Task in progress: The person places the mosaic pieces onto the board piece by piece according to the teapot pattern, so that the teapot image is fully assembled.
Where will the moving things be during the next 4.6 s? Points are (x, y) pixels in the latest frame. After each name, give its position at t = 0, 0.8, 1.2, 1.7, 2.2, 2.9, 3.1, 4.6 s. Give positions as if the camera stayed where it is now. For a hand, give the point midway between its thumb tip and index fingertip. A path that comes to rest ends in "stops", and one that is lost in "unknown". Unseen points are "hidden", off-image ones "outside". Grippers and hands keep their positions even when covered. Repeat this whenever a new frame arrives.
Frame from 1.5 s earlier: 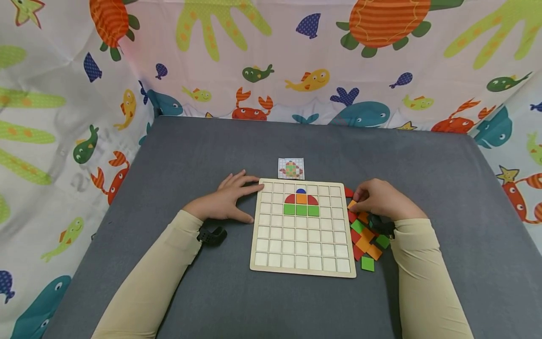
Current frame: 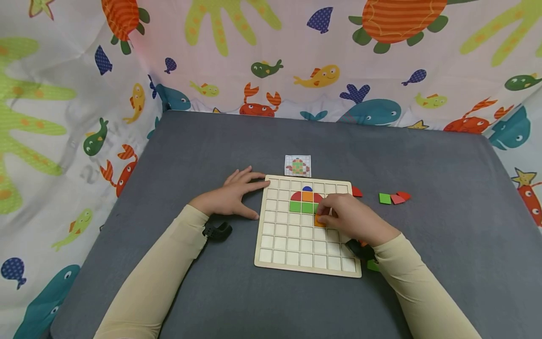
green square tile: (384, 199) (384, 199) (383, 199) (382, 199) (381, 199) (348, 199) (332, 202) (307, 220)
right hand: (319, 220) (327, 217) (343, 208) (375, 195) (379, 201) (351, 200) (336, 204) (313, 220)

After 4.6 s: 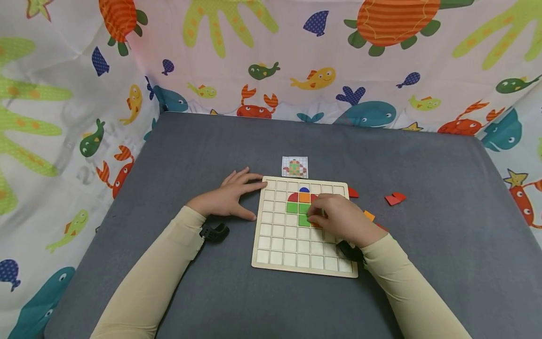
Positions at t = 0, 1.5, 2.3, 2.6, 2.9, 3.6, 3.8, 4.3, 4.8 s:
orange square tile: (369, 216) (366, 216) (360, 209) (327, 208) (305, 209) (291, 217) stops
right hand: (310, 220) (365, 218) (359, 211) (327, 210) (306, 212) (291, 220) (291, 220) (292, 221) (314, 217)

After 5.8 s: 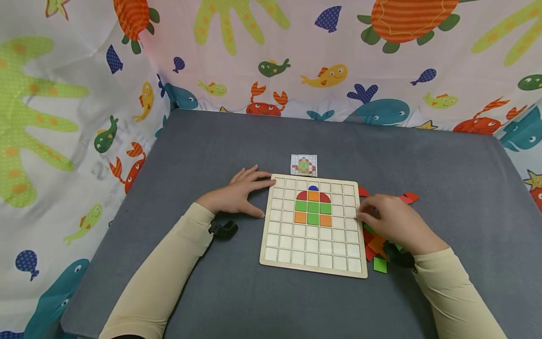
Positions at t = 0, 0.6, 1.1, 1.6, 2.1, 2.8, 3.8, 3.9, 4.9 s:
green square tile: (368, 228) (368, 228) (368, 226) (368, 226) (361, 223) (328, 230) stops
right hand: (357, 217) (364, 221) (367, 226) (367, 229) (360, 223) (332, 232) (336, 231) (338, 230) (377, 236)

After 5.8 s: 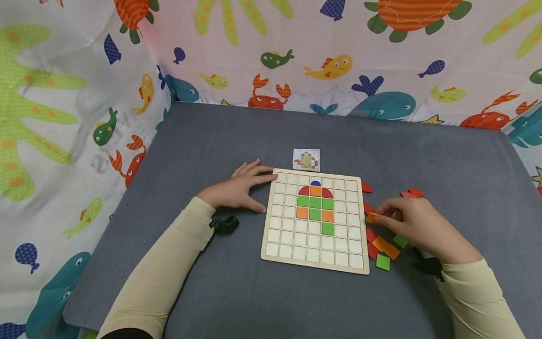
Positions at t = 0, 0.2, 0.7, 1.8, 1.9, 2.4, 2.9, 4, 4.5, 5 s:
orange square tile: (373, 218) (361, 217) (330, 219) (314, 227) stops
green square tile: (383, 262) (383, 262) (383, 262) (383, 262) (383, 262) (383, 262) (383, 262) (381, 258) (366, 242) (329, 227)
right hand: (373, 221) (363, 221) (334, 222) (318, 229) (321, 229) (350, 228) (375, 242) (381, 260) (368, 243) (332, 228)

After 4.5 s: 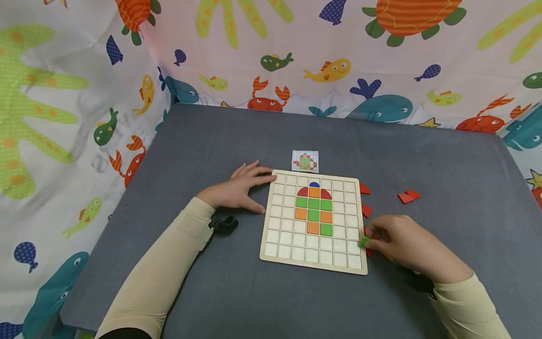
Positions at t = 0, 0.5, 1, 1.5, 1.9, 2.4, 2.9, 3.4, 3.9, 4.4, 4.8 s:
green square tile: (364, 242) (327, 227) (301, 223) stops
right hand: (366, 244) (331, 229) (305, 224) (301, 226) (310, 226) (344, 220) (369, 233) (376, 244) (375, 246) (376, 246) (370, 241)

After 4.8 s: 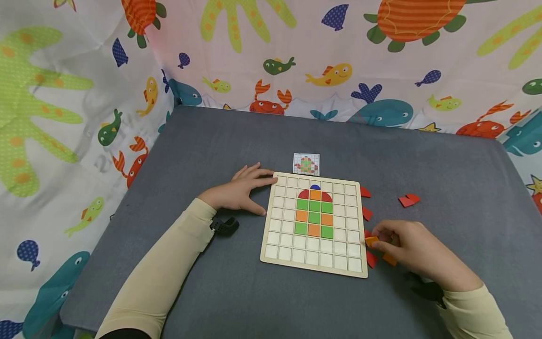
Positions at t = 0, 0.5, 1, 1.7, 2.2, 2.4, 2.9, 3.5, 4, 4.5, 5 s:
orange square tile: (371, 241) (340, 241) (326, 246) (326, 245) (326, 245) (326, 245) (326, 245) (326, 245) (326, 245) (326, 245) hidden
green square tile: (399, 243) (399, 243) (399, 243) (399, 243) (398, 243) (398, 243) (397, 243) (390, 244) (359, 244) (330, 244) (320, 244)
right hand: (371, 244) (344, 243) (330, 246) (336, 246) (372, 239) (383, 238) (391, 243) (384, 244) (355, 245) (328, 246) (320, 246)

